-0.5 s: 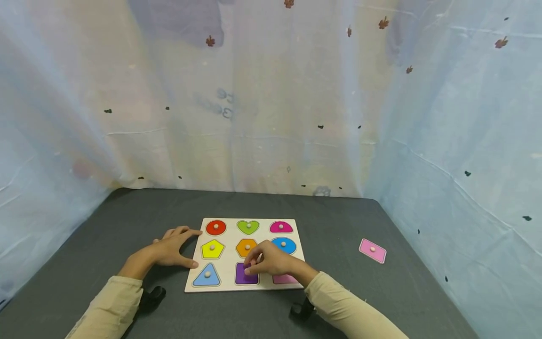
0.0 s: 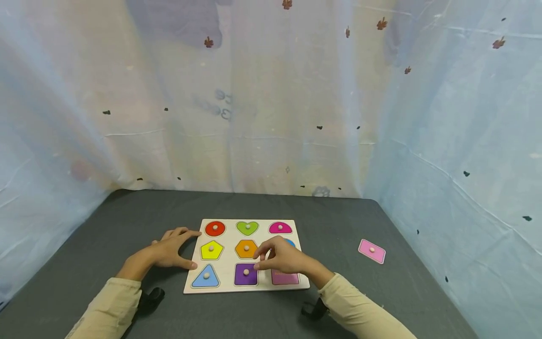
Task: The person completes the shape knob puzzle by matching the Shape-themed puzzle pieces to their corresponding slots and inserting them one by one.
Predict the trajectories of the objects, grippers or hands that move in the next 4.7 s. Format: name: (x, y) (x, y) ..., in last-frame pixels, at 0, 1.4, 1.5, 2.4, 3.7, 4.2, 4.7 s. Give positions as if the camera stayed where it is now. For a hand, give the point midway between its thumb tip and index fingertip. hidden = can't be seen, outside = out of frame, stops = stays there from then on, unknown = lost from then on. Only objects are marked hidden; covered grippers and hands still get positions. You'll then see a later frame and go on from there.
right hand: (250, 267) (299, 245) (306, 245) (343, 241) (369, 251) (371, 253) (366, 252)

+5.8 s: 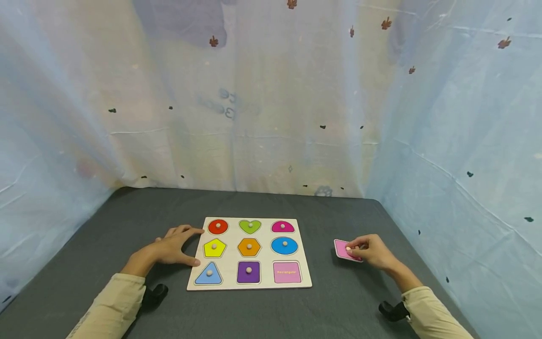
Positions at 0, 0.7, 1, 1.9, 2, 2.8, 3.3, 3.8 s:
pink rectangle puzzle piece: (349, 250) (332, 255) (327, 257) (308, 264) (305, 266) (287, 272) stops
right hand: (344, 251) (329, 256) (323, 259) (304, 266) (301, 266) (283, 274) stops

